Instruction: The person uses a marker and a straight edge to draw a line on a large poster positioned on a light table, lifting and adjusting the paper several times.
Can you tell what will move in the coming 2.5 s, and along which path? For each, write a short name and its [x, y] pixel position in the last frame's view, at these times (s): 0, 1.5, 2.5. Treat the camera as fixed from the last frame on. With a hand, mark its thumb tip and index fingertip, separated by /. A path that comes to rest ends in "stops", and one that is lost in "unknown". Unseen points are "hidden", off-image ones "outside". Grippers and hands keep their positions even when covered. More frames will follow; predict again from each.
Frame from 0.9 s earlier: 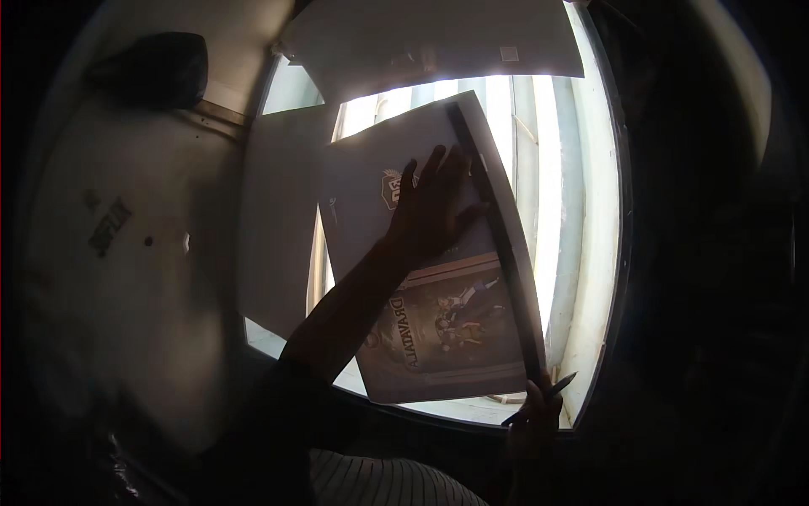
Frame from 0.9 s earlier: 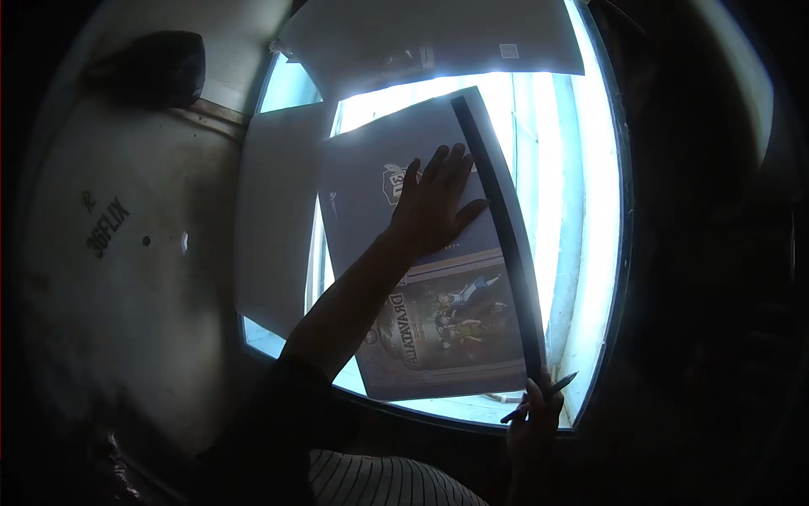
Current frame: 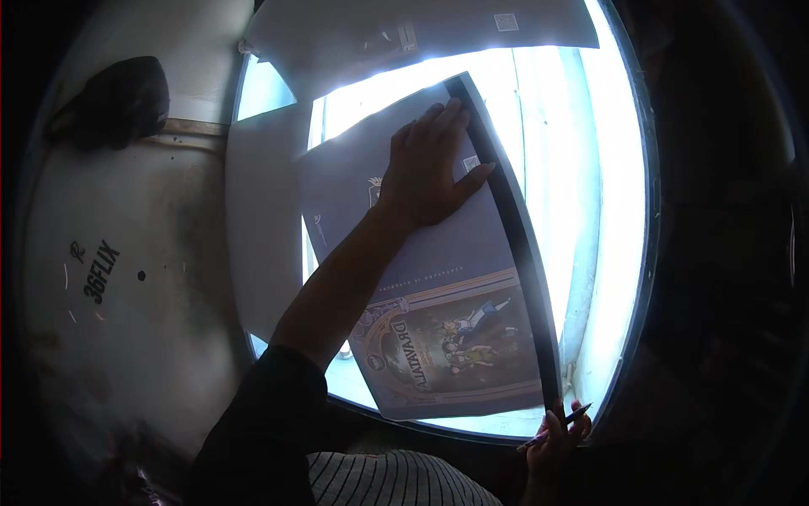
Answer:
large purple illustrated poster: [427, 259] [445, 288] [445, 288]
long dark straight edge: [520, 240] [516, 288] [514, 287]
left hand: [488, 167]/[462, 109] [473, 167]/[459, 100] [470, 172]/[454, 102]
right hand: [550, 421]/[550, 412] [526, 417]/[539, 411] [525, 418]/[539, 411]

